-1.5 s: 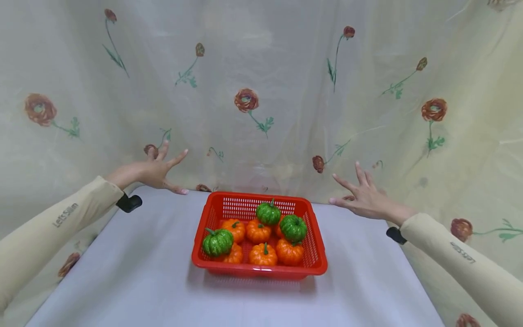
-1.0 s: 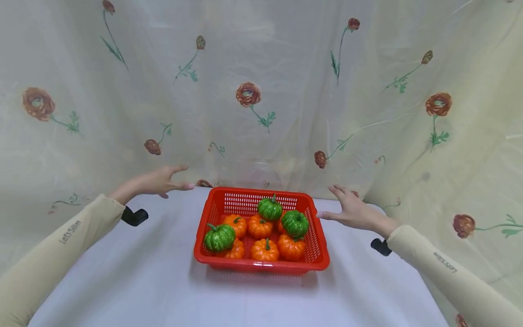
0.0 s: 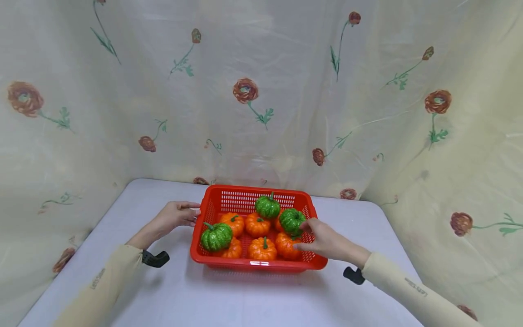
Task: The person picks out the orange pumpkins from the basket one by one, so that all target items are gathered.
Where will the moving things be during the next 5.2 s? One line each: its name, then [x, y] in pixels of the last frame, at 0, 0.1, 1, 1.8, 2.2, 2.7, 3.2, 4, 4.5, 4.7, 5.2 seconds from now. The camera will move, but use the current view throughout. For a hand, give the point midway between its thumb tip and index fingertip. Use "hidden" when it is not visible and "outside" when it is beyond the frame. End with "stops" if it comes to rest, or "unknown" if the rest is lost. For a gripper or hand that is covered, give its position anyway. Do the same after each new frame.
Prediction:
green pumpkin: [293, 222] [293, 222] [291, 216] [293, 213] [294, 213] [294, 212] stops
right hand: [301, 233] [299, 234] [298, 237] [294, 239] [296, 240] [296, 240] [293, 237] stops

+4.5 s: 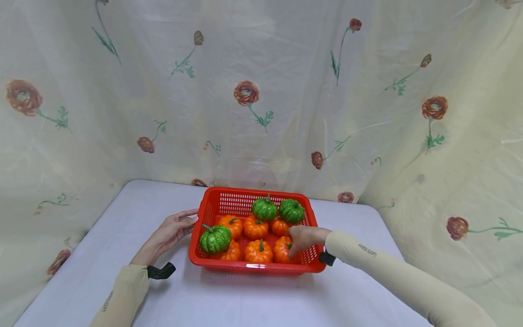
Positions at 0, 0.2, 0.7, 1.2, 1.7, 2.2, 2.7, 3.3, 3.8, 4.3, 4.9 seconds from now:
orange pumpkin: [284, 249] [284, 249] [282, 247] [281, 246] [281, 245] [283, 246] [290, 239] [305, 234] [323, 226] [339, 224] [339, 229]
right hand: [292, 244] [291, 242] [290, 241] [289, 240] [288, 237] [289, 236] [296, 231] [309, 226] [327, 220] [342, 218] [342, 222]

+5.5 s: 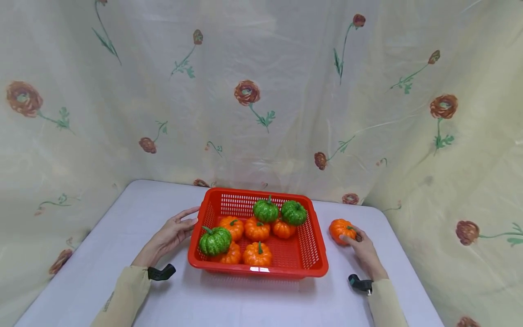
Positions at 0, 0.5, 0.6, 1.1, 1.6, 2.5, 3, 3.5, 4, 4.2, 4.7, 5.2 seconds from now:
orange pumpkin: [257, 255] [257, 255] [257, 255] [257, 255] [257, 255] [257, 255] [257, 255] [257, 255] [257, 254] [257, 252] [265, 239] [300, 223]
right hand: [347, 227] [347, 227] [347, 227] [351, 227] [356, 211] [288, 221] [268, 236] [263, 245] [264, 245] [264, 243] [273, 230] [307, 217]

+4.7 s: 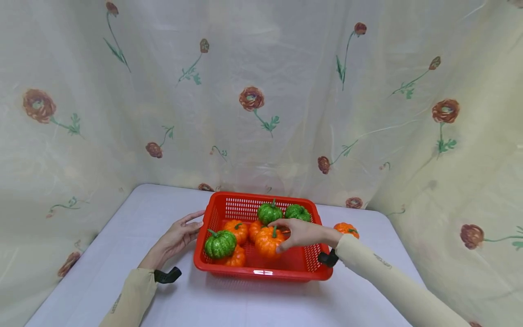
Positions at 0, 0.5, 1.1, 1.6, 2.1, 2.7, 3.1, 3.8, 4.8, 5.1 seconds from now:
orange pumpkin: [270, 242] [304, 226] [349, 220] [371, 225] [373, 233] [371, 238] stops
right hand: [277, 233] [311, 220] [354, 215] [371, 220] [375, 227] [374, 231] [375, 225] [351, 207] [286, 220] [269, 227]

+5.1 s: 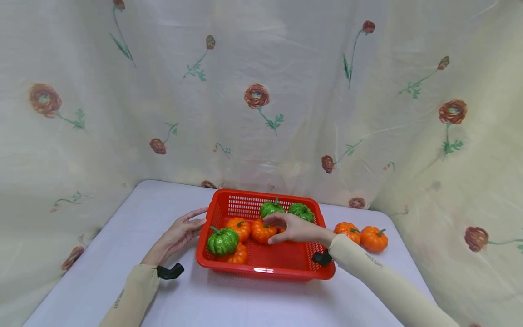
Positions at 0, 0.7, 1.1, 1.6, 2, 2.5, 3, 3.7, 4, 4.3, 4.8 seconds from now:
orange pumpkin: [236, 254] [236, 254] [236, 255] [235, 255] [242, 254] [252, 255] [257, 250] [292, 237] [316, 231] [337, 233] [361, 245]
right hand: [272, 226] [251, 241] [247, 243] [244, 246] [251, 245] [259, 246] [267, 239] [300, 229] [324, 224] [343, 227] [365, 239]

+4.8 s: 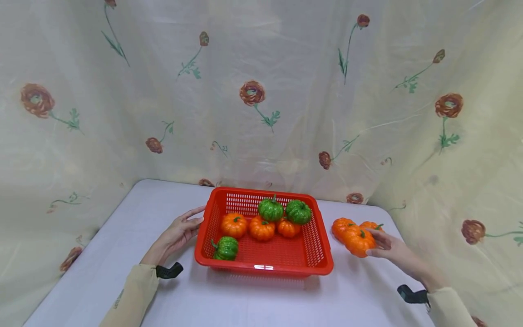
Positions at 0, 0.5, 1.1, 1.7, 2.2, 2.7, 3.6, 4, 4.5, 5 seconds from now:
orange pumpkin: [359, 241] [357, 251] [354, 253] stops
green pumpkin: [298, 212] [298, 212] [298, 212] [298, 212] [298, 212] [298, 212] [298, 212] [298, 213] [300, 219] [276, 253]
green pumpkin: [270, 210] [270, 210] [270, 210] [270, 210] [270, 210] [270, 210] [270, 210] [258, 207] [251, 208] [249, 210]
right hand: [363, 234] [362, 245] [361, 244] [353, 225] [325, 216] [293, 227] [279, 227] [271, 223] [265, 221] [263, 224]

